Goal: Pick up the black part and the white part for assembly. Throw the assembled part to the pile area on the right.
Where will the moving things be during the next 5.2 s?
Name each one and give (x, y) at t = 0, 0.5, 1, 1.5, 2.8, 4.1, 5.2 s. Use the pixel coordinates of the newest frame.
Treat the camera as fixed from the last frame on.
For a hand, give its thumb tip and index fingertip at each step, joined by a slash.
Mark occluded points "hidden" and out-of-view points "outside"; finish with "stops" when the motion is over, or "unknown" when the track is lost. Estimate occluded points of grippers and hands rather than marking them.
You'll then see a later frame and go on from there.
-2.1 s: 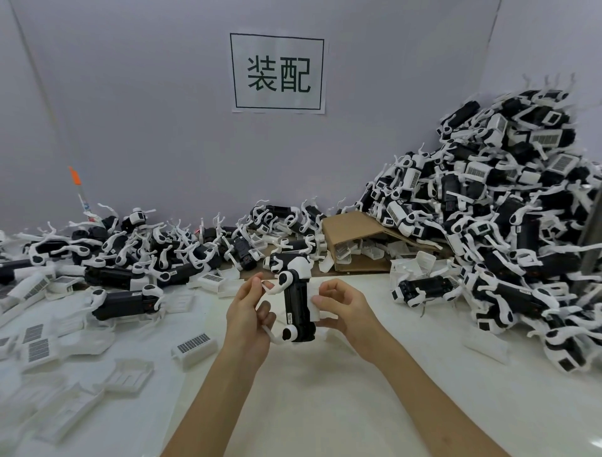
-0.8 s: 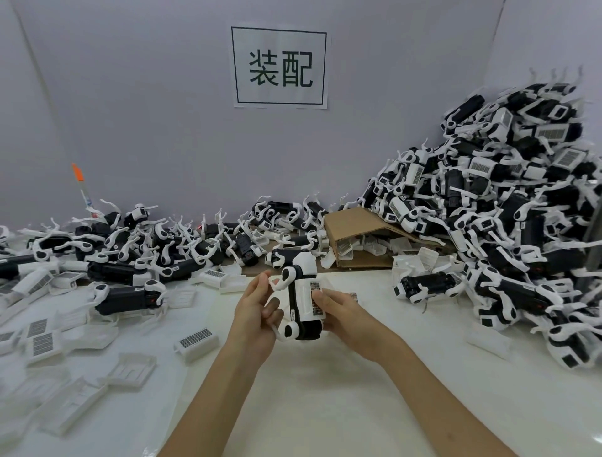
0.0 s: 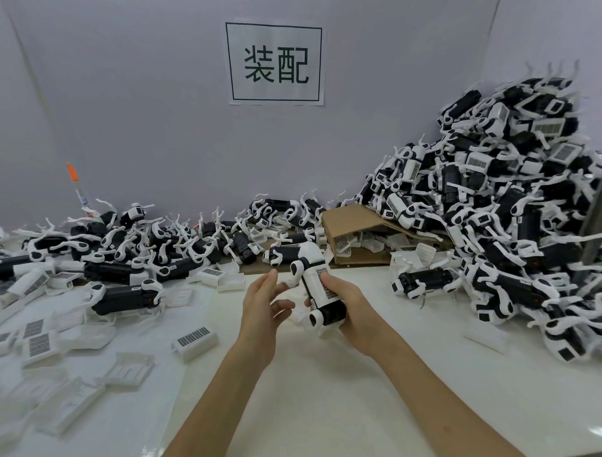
black and white robot dog body: (318, 285) (327, 282) (325, 283) (316, 281) (316, 357) hidden hidden
white cover with grid panel: (322, 285) (329, 279) (327, 285) (315, 278) (318, 347) hidden hidden
black and white robot dog body: (125, 299) (125, 299) (125, 299) (125, 299) (125, 299) (125, 299) (228, 241)
white cover with grid panel: hidden hidden hidden hidden hidden (317, 300) (320, 275)
left hand: (277, 269)/(280, 272) (340, 304)/(327, 278) (329, 296)/(323, 275) (310, 287)/(319, 287) (239, 288)/(248, 289) (244, 249)/(252, 247) (215, 229)/(224, 237)
right hand: (317, 272)/(302, 283) (336, 264)/(314, 275) (331, 265)/(312, 274) (319, 276)/(308, 279) (320, 309)/(303, 315) (311, 301)/(310, 297) (322, 271)/(317, 264)

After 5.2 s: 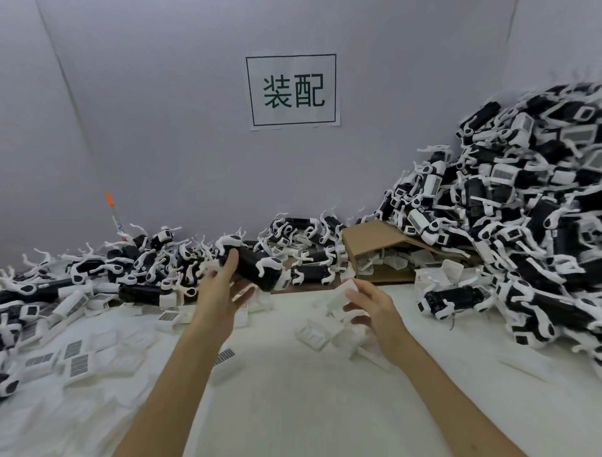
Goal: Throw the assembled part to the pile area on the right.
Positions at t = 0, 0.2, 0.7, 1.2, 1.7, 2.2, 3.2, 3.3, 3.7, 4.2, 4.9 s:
black and white robot dog body: (252, 265) (299, 308) (312, 319) (311, 322) (306, 313) (309, 309) (316, 292) (318, 292) (307, 297) (343, 298) (370, 284)
white cover with grid panel: (342, 296) (337, 295) (332, 295) (323, 309) (317, 301) (320, 295) (326, 282) (328, 282) (339, 306) hidden hidden
left hand: (239, 252)/(247, 259) (288, 287)/(304, 292) (296, 296)/(314, 297) (298, 306)/(308, 305) (290, 308)/(308, 302) (296, 293)/(315, 297) (279, 299)/(317, 296) (279, 300)/(316, 293) (302, 297)/(313, 283) (319, 334)/(328, 289) (293, 319)/(285, 290)
right hand: (345, 291)/(339, 284) (342, 293)/(339, 281) (337, 319)/(328, 288) (335, 318)/(320, 306) (329, 341)/(309, 299) (308, 319)/(313, 300) (331, 309)/(330, 273) (333, 309)/(329, 274) (342, 314)/(322, 284) (334, 306)/(344, 288) (373, 281)/(367, 282)

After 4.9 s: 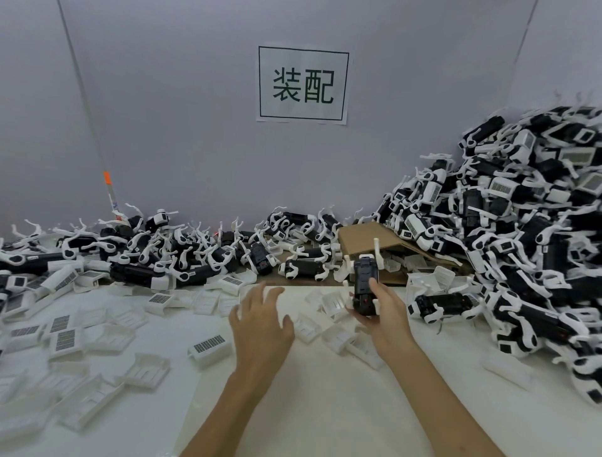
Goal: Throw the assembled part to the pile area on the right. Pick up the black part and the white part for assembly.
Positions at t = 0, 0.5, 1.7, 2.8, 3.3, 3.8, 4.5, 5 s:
black and white robot dog body: (365, 283) (313, 317) hidden hidden hidden hidden hidden hidden
bunch of black and white robot dog bodies: (182, 254) (182, 254) (182, 254) (182, 254) (174, 250) (233, 250) (303, 268) (297, 260)
left hand: (286, 311)/(279, 282) (276, 324)/(262, 306) (311, 314)/(313, 307) unknown
right hand: (367, 280)/(361, 281) (325, 311)/(302, 319) (358, 265)/(358, 274) unknown

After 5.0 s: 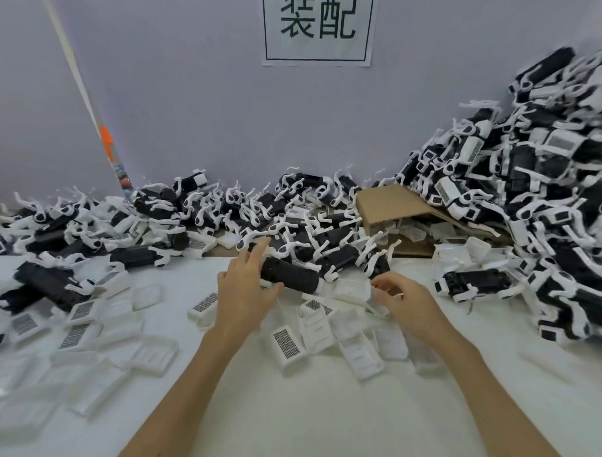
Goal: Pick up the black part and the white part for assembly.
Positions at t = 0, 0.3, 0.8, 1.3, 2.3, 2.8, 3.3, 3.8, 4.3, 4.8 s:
black and white robot dog body: (290, 275) (296, 282) (287, 262) (323, 250) (349, 283) (350, 278) (359, 283) stops
white cover with grid panel: (378, 302) (377, 303) (372, 271) (365, 281) (361, 277) (362, 273) (371, 280) (370, 282) (374, 289) (371, 285)
left hand: (280, 279)/(268, 236) (287, 290)/(283, 266) (276, 261)/(258, 259) (317, 266)/(309, 255) (345, 294)/(359, 287) (344, 291)/(354, 279) (351, 294)/(366, 290) (353, 300)/(369, 302) (353, 297)/(367, 307) (344, 293)/(365, 307)
right hand: (372, 288)/(369, 286) (356, 305)/(361, 282) (381, 277)/(371, 256) (372, 276)/(362, 256) (369, 274)/(369, 251) (370, 263)/(334, 268) (368, 268)/(329, 275) (370, 270)/(332, 281) (365, 293)/(330, 286) (358, 292)/(331, 293)

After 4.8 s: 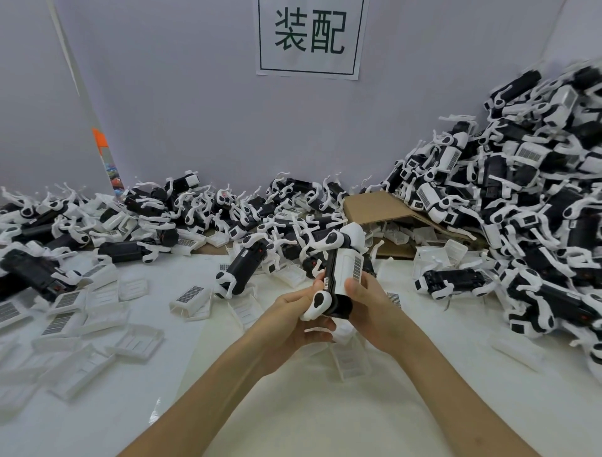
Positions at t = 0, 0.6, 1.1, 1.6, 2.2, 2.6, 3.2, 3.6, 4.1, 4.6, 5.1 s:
black and white robot dog body: (341, 273) (334, 267) (320, 266) (316, 266) (310, 267) (322, 276) (320, 284) (324, 290) (326, 293) (326, 296) (304, 271)
white cover with grid panel: (350, 271) (337, 268) (319, 269) (315, 270) (316, 275) (332, 276) (331, 289) (336, 295) (336, 302) (338, 306) (352, 276)
left hand: (326, 280)/(346, 296) (329, 280)/(327, 273) (318, 277)/(321, 272) (310, 279)/(318, 268) (329, 285)/(303, 274) (322, 293)/(320, 269) (320, 290)/(326, 279) (326, 292)/(330, 282) (327, 299)/(332, 287) (321, 303)/(329, 286) (303, 279)/(306, 265)
right hand: (337, 275)/(313, 281) (326, 272)/(318, 265) (320, 275)/(310, 261) (314, 284)/(312, 271) (327, 276)/(319, 266) (319, 282)/(318, 264) (322, 285)/(319, 269) (321, 288)/(319, 273) (322, 295)/(322, 274) (327, 298)/(326, 279) (343, 275)/(340, 257)

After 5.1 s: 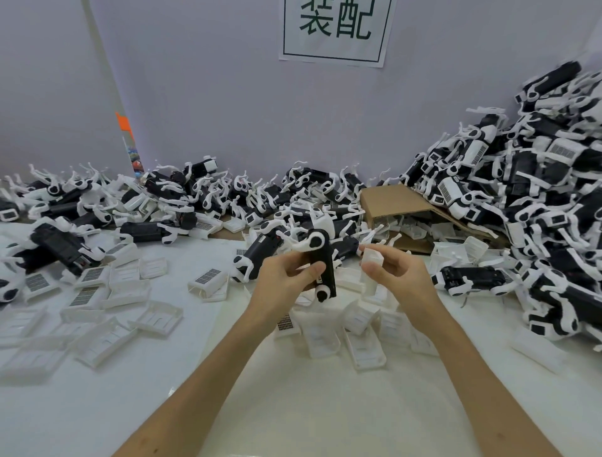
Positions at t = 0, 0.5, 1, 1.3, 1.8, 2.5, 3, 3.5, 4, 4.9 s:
black and white robot dog body: (322, 259) (338, 268) (333, 269) (331, 266) (326, 274) (323, 274) (327, 276) (337, 269) (338, 277) (341, 283)
white cover with grid panel: (372, 267) (353, 278) (345, 271) (339, 266) (330, 277) (327, 277) (330, 279) (346, 276) (348, 283) (354, 291)
left hand: (320, 266)/(325, 253) (340, 271)/(342, 254) (335, 268)/(338, 254) (331, 265)/(334, 253) (336, 263)/(341, 266) (321, 258)/(333, 261) (329, 259)/(337, 265) (327, 272)/(332, 245) (340, 280)/(345, 260) (338, 291)/(349, 268)
right hand: (362, 265)/(360, 247) (346, 266)/(355, 270) (342, 272)/(349, 262) (345, 266)/(343, 259) (318, 284)/(332, 262) (313, 286)/(315, 268) (313, 289)/(321, 272) (336, 266)/(337, 254) (335, 276)/(336, 272) (344, 284)/(342, 277)

